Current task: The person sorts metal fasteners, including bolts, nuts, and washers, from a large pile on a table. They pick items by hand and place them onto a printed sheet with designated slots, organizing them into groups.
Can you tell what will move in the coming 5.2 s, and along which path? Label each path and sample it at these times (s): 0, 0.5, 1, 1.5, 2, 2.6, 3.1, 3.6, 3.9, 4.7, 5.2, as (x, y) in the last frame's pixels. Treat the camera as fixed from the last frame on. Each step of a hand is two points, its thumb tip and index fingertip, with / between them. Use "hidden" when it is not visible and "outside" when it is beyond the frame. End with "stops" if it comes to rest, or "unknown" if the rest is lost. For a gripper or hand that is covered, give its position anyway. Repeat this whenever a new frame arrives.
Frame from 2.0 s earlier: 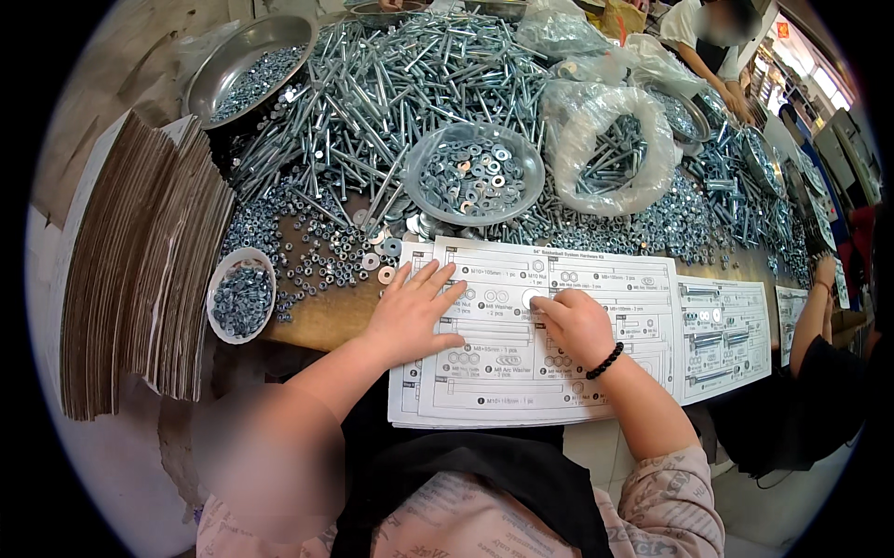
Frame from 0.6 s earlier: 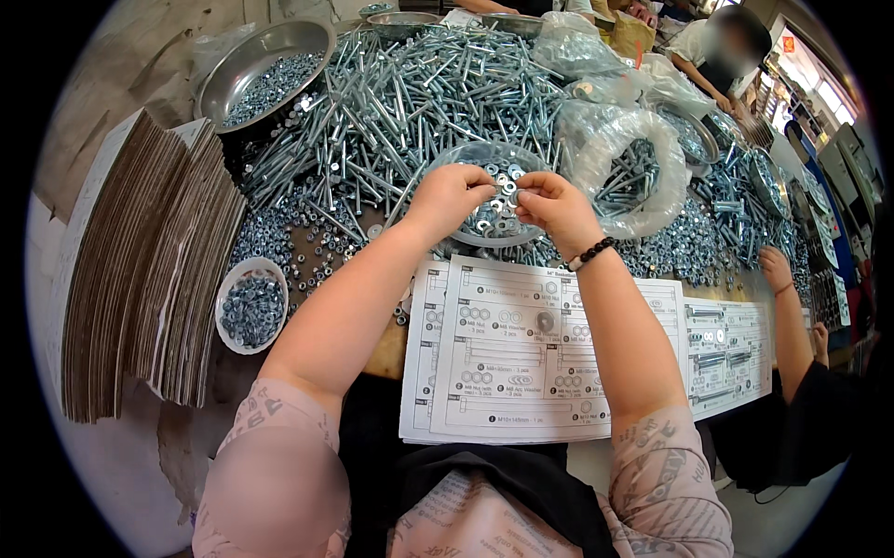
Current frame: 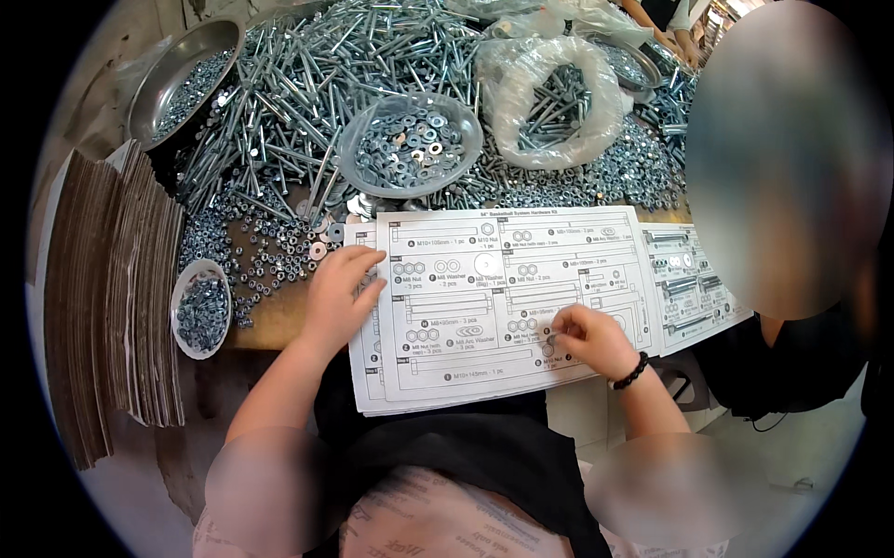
medium flat washer: (553, 329) (582, 339) stops
short small bolt: hidden hidden hidden hidden (557, 214) (593, 250) hidden hidden hidden (590, 276) (590, 276)
left hand: (377, 283)/(377, 254) (392, 318)/(390, 279) (393, 320)/(390, 280) (394, 322)/(393, 282) (393, 321)/(391, 283) (389, 321)/(387, 282) (215, 267)/(210, 253) (218, 292)/(214, 283) (207, 287)/(203, 283) (201, 285)/(198, 288) (193, 284)/(192, 285)
right hand: (560, 337)/(557, 324) (582, 343)/(584, 331) (586, 331)/(591, 314) (525, 180)/(519, 176) (560, 218)/(561, 210) (593, 258)/(593, 249) (564, 189)/(564, 188) (562, 185)/(562, 184) (559, 192)/(558, 190) (618, 275)/(622, 272) (617, 275)/(615, 267)

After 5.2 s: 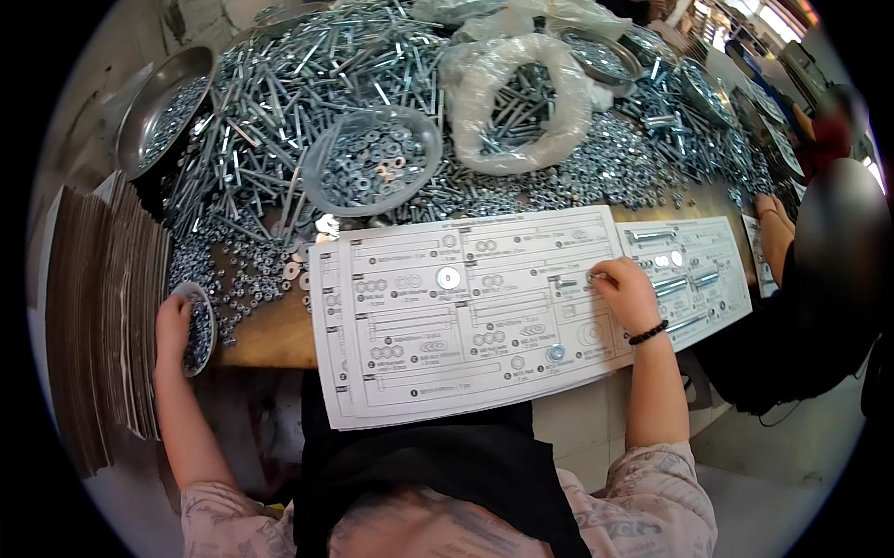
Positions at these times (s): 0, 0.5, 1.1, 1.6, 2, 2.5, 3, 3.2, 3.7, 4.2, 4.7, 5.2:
pair of hex nuts: hidden hidden hidden hidden hidden hidden (290, 284) (357, 257) (507, 266) (493, 273) (494, 277) (494, 281)
three hex nuts: hidden hidden hidden hidden hidden hidden hidden hidden hidden (272, 312) (365, 282) (378, 283)
left hand: (185, 303)/(184, 303) (396, 280)/(394, 275) (387, 301)/(403, 287) (331, 292)/(334, 271) (285, 303)/(280, 284) (285, 317)/(278, 301) (283, 328)/(276, 315) (280, 324)/(278, 317) (265, 316)/(261, 309) (274, 321)/(268, 305) (363, 294)/(363, 279) (378, 292)/(378, 277)
right hand: (600, 282)/(598, 273) (496, 268)/(492, 260) (447, 294)/(432, 286) (438, 280)/(420, 271) (317, 283)/(314, 283) (296, 285)/(292, 289) (299, 287)/(295, 278) (368, 266)/(362, 253) (506, 275)/(502, 263) (499, 278)/(492, 269) (494, 279)/(490, 260) (399, 288)/(401, 278)

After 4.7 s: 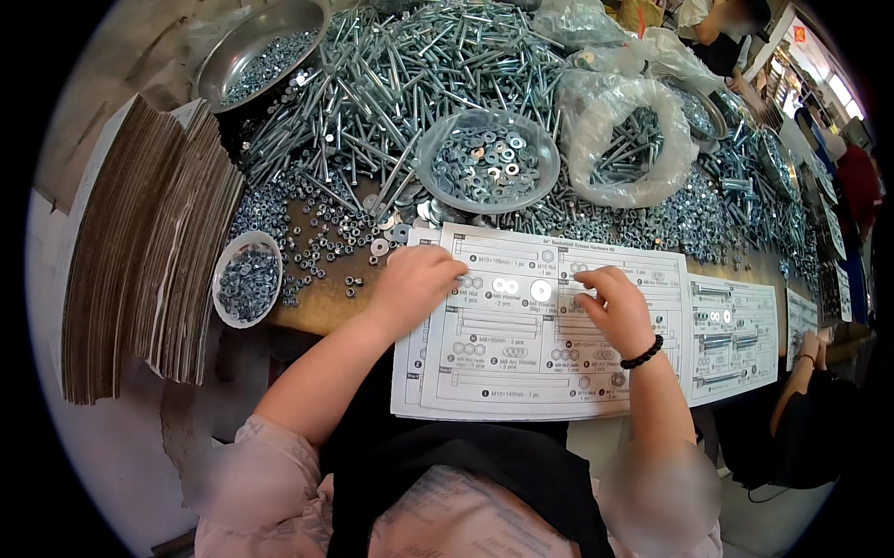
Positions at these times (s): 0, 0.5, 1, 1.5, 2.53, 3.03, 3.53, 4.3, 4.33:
extra-long hex bolt: hidden hidden hidden (387, 182) (508, 380) stops
left hand: (451, 286)/(456, 273) (465, 288)/(468, 273) (427, 264)/(423, 249) (387, 193)/(385, 191) (465, 390)/(465, 371) (449, 385)/(455, 368) (435, 337)/(432, 315) (384, 214)/(383, 209) (387, 218)/(386, 212)
right hand: (579, 301)/(580, 282) (488, 289)/(492, 280) (493, 271)/(494, 260) (403, 201)/(404, 202) (556, 387)/(557, 375) (577, 384)/(577, 378) (562, 326)/(562, 318) (634, 150)/(639, 148) (636, 144)/(642, 142)

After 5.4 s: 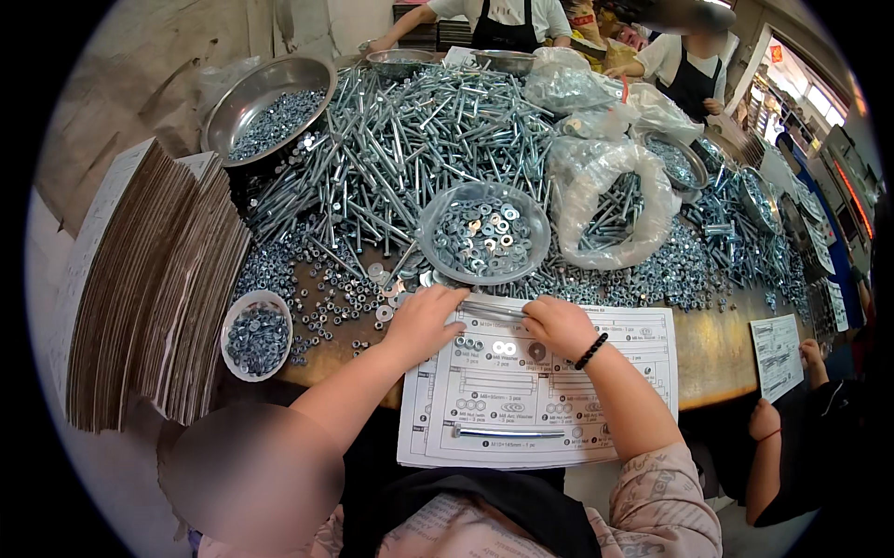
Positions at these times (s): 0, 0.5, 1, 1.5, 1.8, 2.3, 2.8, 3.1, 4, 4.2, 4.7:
pair of long bolts: hidden hidden hidden hidden (423, 151) (457, 249) (532, 379) (495, 389) (497, 382) stops
long silver bolt: hidden hidden hidden hidden (536, 171) (589, 249) (577, 339) (511, 381) (498, 373) stops
left hand: (461, 323)/(465, 292) (459, 320)/(462, 305) (433, 276)/(430, 264) (427, 169)/(443, 157) (429, 158)/(432, 156) (446, 259)/(448, 252) (511, 397)/(514, 389) (461, 399)/(460, 381) (470, 372)/(474, 341) (442, 256)/(448, 234) (434, 188)/(444, 186)
right hand: (526, 323)/(530, 317) (539, 319)/(535, 316) (545, 258)/(545, 254) (543, 177)/(540, 175) (543, 182)/(541, 180) (621, 248)/(617, 242) (610, 337)/(607, 331) (550, 382)/(547, 374) (545, 339)/(544, 320) (558, 235)/(556, 226) (536, 175)/(527, 170)

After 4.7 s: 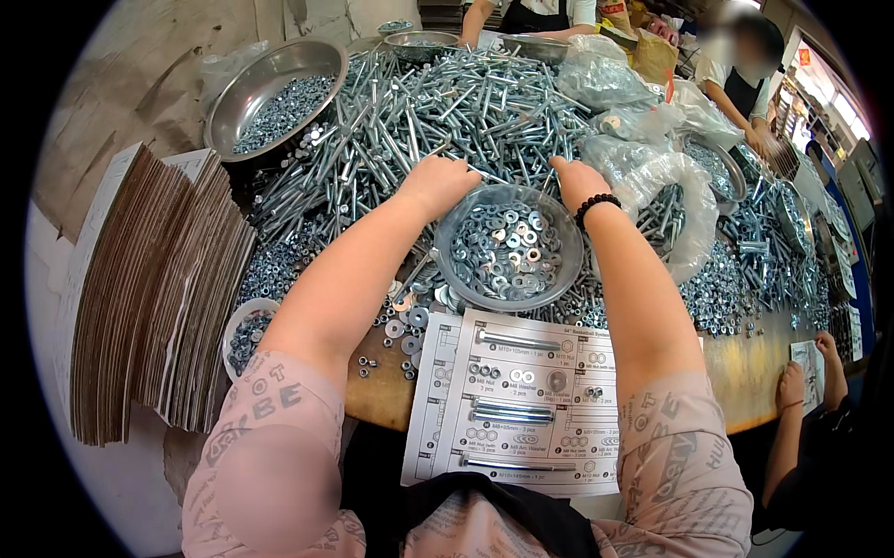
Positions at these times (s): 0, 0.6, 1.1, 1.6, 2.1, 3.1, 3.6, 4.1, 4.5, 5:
pair of long bolts: hidden (414, 127) (416, 123) (556, 317) (601, 410) (596, 414) (603, 419) (594, 419) stops
long silver bolt: hidden (559, 175) (607, 221) (689, 376) (650, 421) (605, 410) (597, 409) stops
left hand: (455, 187)/(466, 184) (436, 155)/(433, 154) (420, 148)/(423, 142) (539, 316)/(558, 312) (574, 423)/(579, 415) (578, 420)/(586, 405) (575, 434)/(588, 408) (453, 368)/(453, 349) (436, 381)/(438, 353) (474, 380)/(474, 352)
right hand: (569, 177)/(559, 170) (564, 181)/(567, 180) (629, 211)/(637, 214) (718, 369)/(715, 363) (677, 413)/(674, 406) (617, 424)/(623, 409) (702, 345)/(703, 340) (704, 328)/(710, 325) (701, 326)/(706, 318) (659, 320)/(665, 304)

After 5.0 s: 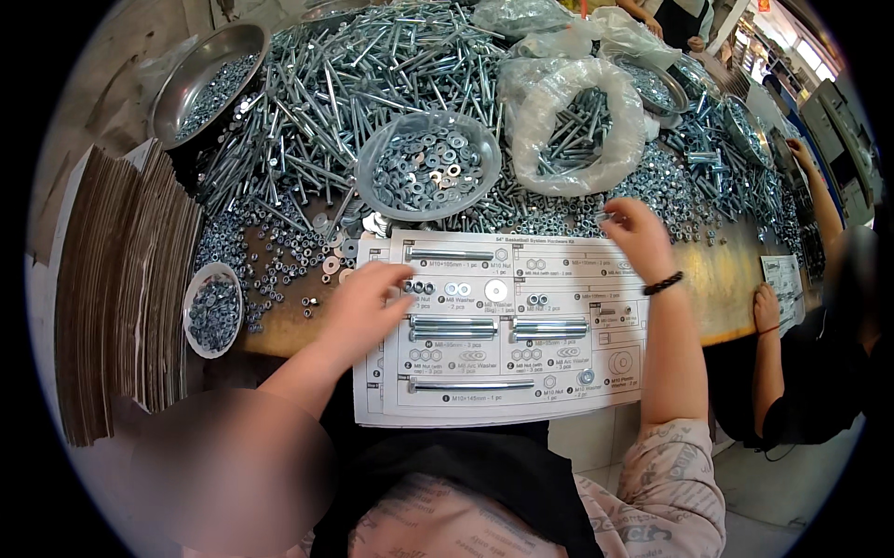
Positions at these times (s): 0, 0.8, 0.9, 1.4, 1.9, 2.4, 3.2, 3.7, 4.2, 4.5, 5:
printed hardware kit sheet: (511, 324) (511, 324) (511, 324) (512, 326) (593, 327) (670, 339) (700, 324) (706, 318) (692, 336) stops
large hex nut: (602, 218) (500, 253) (500, 253) (500, 253) (500, 253) (500, 253) hidden hidden hidden hidden hidden
large hex nut: hidden (545, 284) (551, 337) (548, 379) (548, 379) (548, 379) hidden hidden hidden hidden hidden
left hand: (411, 303)/(409, 275) (447, 301)/(443, 280) (417, 309)/(412, 283) (365, 311)/(372, 289) (462, 317)/(470, 294) (588, 334)/(584, 311) (498, 424)/(522, 377) (383, 322)/(377, 291) (325, 305)/(321, 294) (325, 293)/(322, 277) (331, 292)/(329, 285)
right hand: (602, 225)/(606, 208) (538, 299)/(541, 278) (550, 348)/(552, 331) (635, 353)/(650, 336) (697, 379)/(691, 360) (685, 394)/(681, 367) (719, 369)/(708, 349) (740, 378)/(736, 372) (391, 305)/(391, 292) (353, 296)/(355, 285) (350, 288)/(353, 287)

